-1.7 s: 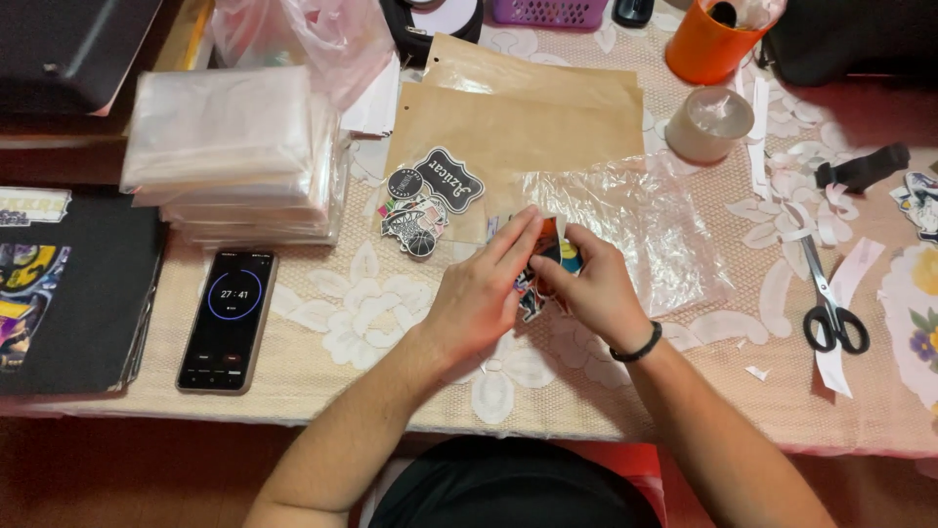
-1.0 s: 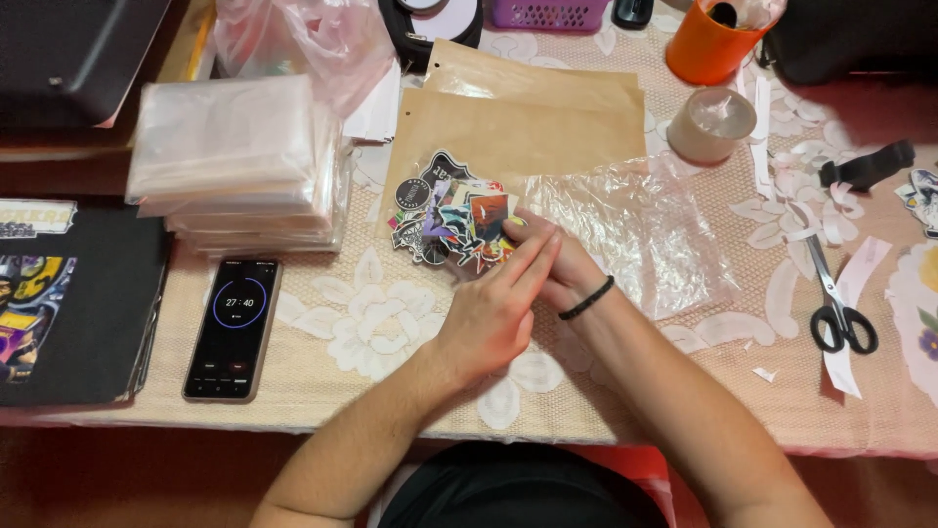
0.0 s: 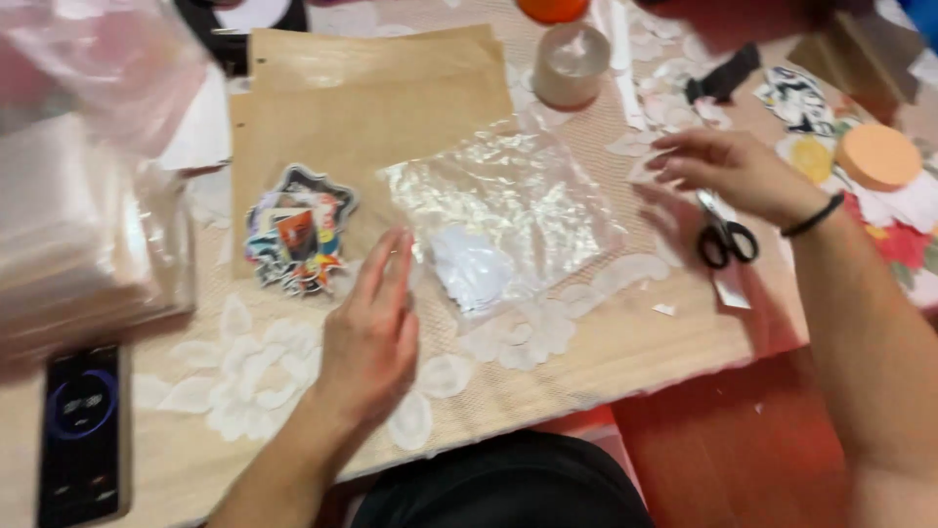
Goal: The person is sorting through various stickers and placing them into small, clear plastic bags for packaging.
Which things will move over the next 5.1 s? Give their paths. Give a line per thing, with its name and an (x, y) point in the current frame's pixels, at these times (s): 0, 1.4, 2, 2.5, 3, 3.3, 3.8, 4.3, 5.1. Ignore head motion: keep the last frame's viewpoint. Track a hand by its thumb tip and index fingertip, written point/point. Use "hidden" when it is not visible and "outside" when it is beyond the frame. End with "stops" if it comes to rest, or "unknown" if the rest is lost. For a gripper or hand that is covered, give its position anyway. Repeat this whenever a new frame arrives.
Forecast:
clear bag of printed stickers: (325, 249) (345, 232) (347, 231) (317, 255) (311, 265) (301, 268) (312, 272) (309, 267) (349, 257)
bunch of mostly black-and-white stickers: (799, 100) (790, 94) (791, 89) (564, 238) (443, 254) (427, 270) (405, 270) (350, 236) (318, 245)
left hand: (404, 310)/(407, 235) (397, 286)/(393, 225) (398, 287)/(405, 229) (399, 301)/(403, 236) (388, 310)/(391, 234) (379, 311)/(375, 227) (388, 319)/(404, 237) (394, 313)/(418, 251) (386, 314)/(399, 253)
right hand: (673, 170)/(654, 152) (764, 106)/(824, 101) (786, 84)/(813, 64) (587, 219)/(586, 186) (467, 257)/(472, 223) (437, 274)/(430, 252) (408, 278)/(396, 254) (372, 236)/(358, 241) (777, 174)/(800, 169)

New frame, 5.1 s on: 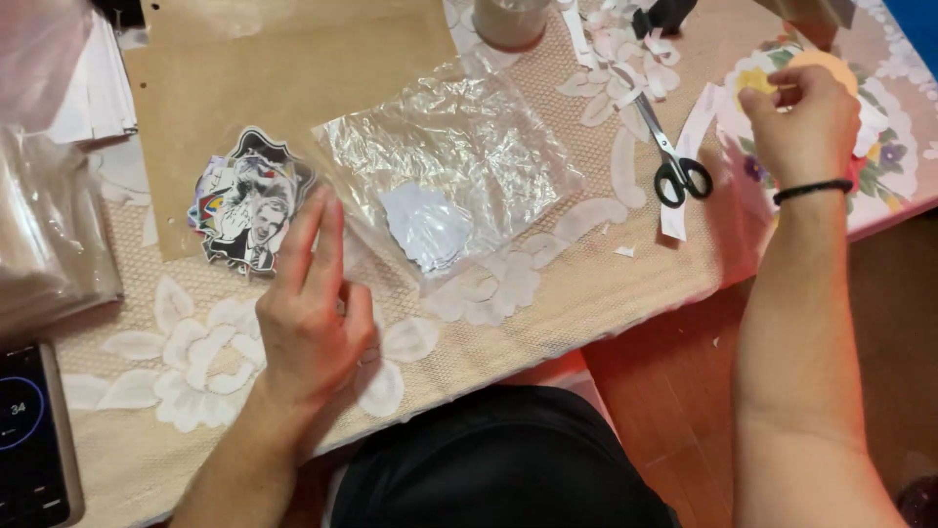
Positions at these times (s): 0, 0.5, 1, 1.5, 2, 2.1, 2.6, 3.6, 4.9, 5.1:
clear bag of printed stickers: (278, 217) (278, 222) (257, 234) (251, 249) (252, 245) (255, 241) (267, 248) (251, 259) stops
long diamond-patterned strip sticker: hidden hidden (644, 92) (432, 296) (443, 282) (443, 278) (395, 303) (277, 242) (252, 275) (245, 280)
left hand: (331, 278)/(333, 207) (334, 275)/(335, 204) (353, 284)/(366, 211) (363, 317)/(349, 232) (336, 311)/(338, 232) (337, 308)/(336, 230) (375, 311)/(390, 255) (370, 327)/(388, 274) (372, 328)/(394, 281) (377, 329)/(397, 287)
right hand: (723, 101)/(744, 95) (683, 112)/(730, 109) (712, 180)/(719, 129) (514, 284)/(511, 265) (511, 279)/(516, 266) (507, 275)/(511, 262) (445, 311)/(438, 298) (293, 245)/(281, 207) (305, 278)/(276, 256) (290, 283)/(266, 262)

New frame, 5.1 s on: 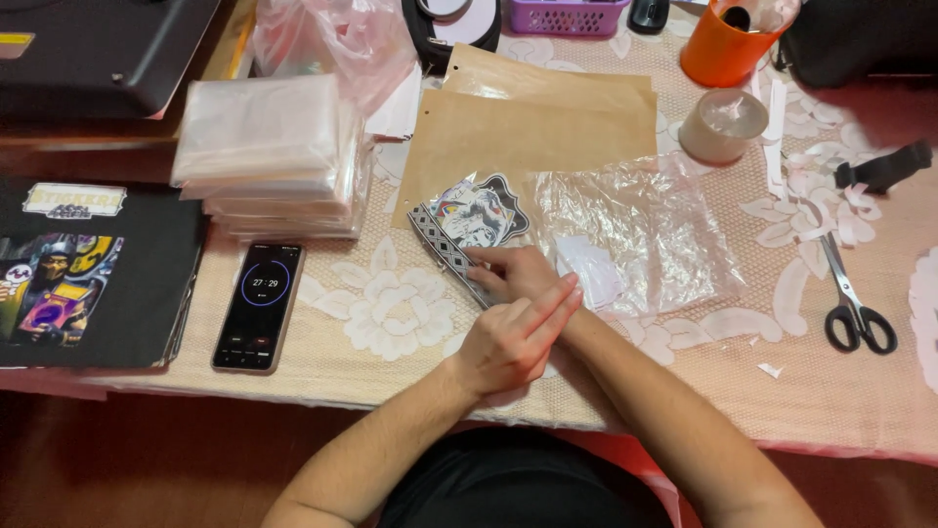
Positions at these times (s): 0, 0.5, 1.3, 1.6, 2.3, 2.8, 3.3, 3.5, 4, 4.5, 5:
clear bag of printed stickers: (487, 242) (489, 248) (466, 213) (488, 227) (519, 255) (892, 207) outside outside outside stops
bunch of mostly black-and-white stickers: (472, 214) (472, 214) (467, 234) (489, 255) (532, 292) (856, 281) outside outside outside outside hidden
long diamond-patterned strip sticker: (451, 255) (469, 263) (456, 241) (461, 239) (475, 232) (820, 193) outside outside outside outside hidden
small black strap: (884, 167) (884, 167) (884, 167) (884, 167) (884, 167) (884, 167) (884, 167) (884, 167) (878, 167) (898, 208) (898, 208)
left hand: (547, 323)/(579, 297) (473, 312)/(496, 282) (457, 251)/(437, 194) (460, 219)/(468, 204) (484, 140)/(515, 152) (443, 153)/(456, 162) (404, 171)/(414, 182) (414, 178)/(424, 188) (483, 207)/(486, 209) (488, 216)/(490, 218) (498, 239)/(499, 237)
right hand: (470, 273)/(460, 252) (565, 310)/(554, 289) (489, 134)/(472, 124) (519, 86)/(515, 69) (570, 249)/(530, 249) outside/(916, 188) unknown

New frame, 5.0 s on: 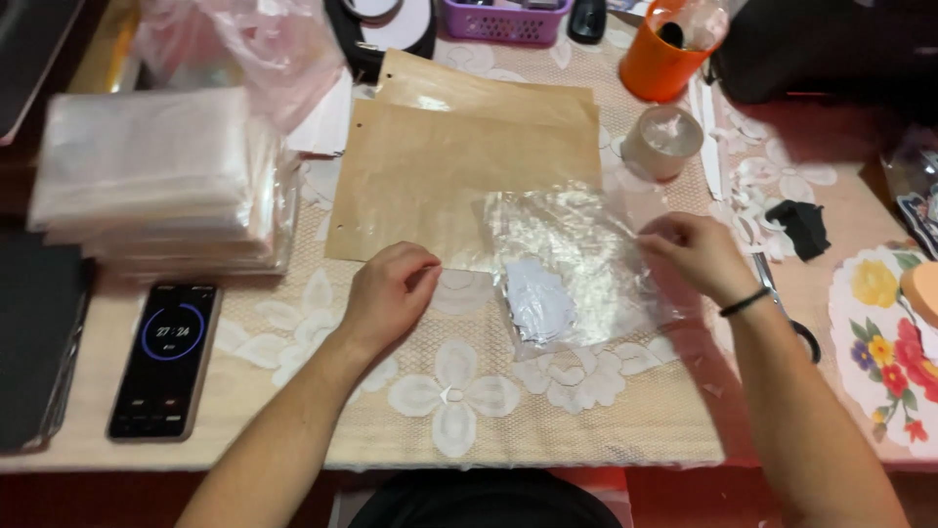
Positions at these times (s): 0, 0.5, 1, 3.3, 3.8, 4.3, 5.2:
crinkled clear bag with white cutouts: (583, 268) (746, 215) stops
black sticker album with rings: (29, 345) (29, 345) (29, 345) hidden (465, 249) (572, 274) (565, 280)
left hand: (435, 270)/(436, 267) (437, 272)/(439, 273) outside unknown
right hand: (641, 240)/(647, 231) (537, 494)/(526, 480) (487, 495)/(499, 503) (426, 476)/(406, 429) (632, 275)/(601, 262) (698, 234)/(672, 242) (349, 184)/(348, 204)

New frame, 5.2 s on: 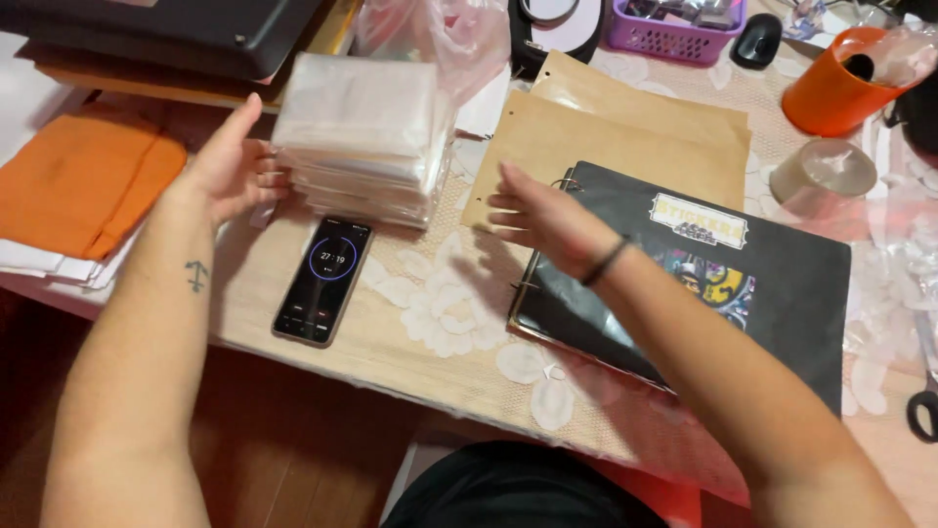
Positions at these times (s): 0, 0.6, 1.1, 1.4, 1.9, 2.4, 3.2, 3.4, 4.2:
stack of clear plastic bag packs: (366, 136) (358, 137) (370, 133) (389, 123) (597, 77) (753, 57) (807, 74) (802, 85) (777, 71)
left hand: (254, 99)/(287, 149) (283, 73)/(330, 138) (316, 90)/(341, 135) (335, 85)/(358, 125) (547, 41)/(553, 75) (720, 21)/(725, 55) (801, 15)/(786, 49) (792, 19)/(770, 59) (572, 160)/(535, 132)
right hand: (514, 167)/(496, 188) (416, 89)/(436, 169) (421, 60)/(433, 137) (454, 65)/(440, 121) (688, 34)/(638, 68) (828, 35)/(806, 47) (895, 32)/(857, 52) (892, 46)/(882, 81) (725, 252)/(765, 221)

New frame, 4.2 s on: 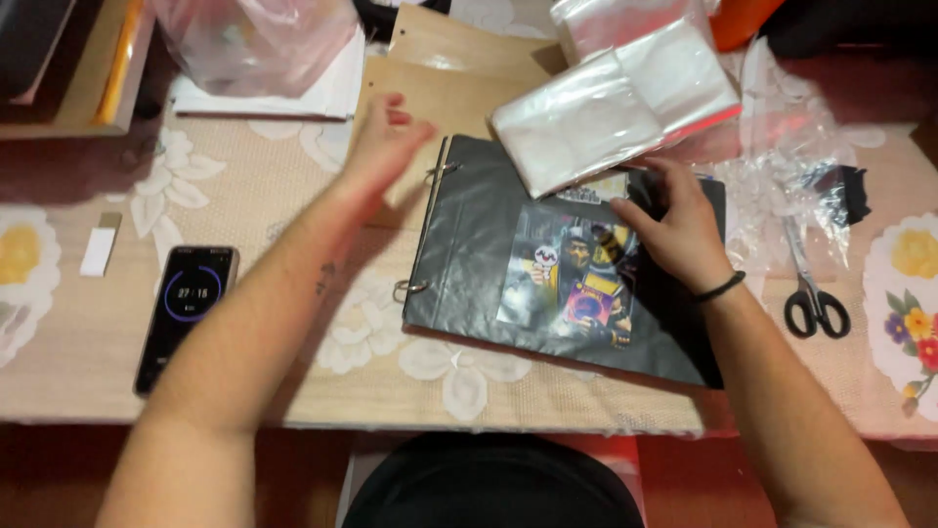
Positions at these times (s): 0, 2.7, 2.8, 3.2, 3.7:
single flat pack of clear bags: (576, 125) (576, 125) (576, 125) (576, 125) (621, 93)
left hand: (437, 136)/(396, 110) (323, 78)/(356, 86) (356, 87)/(374, 88) (559, 115)/(534, 80) (624, 54)/(611, 49)

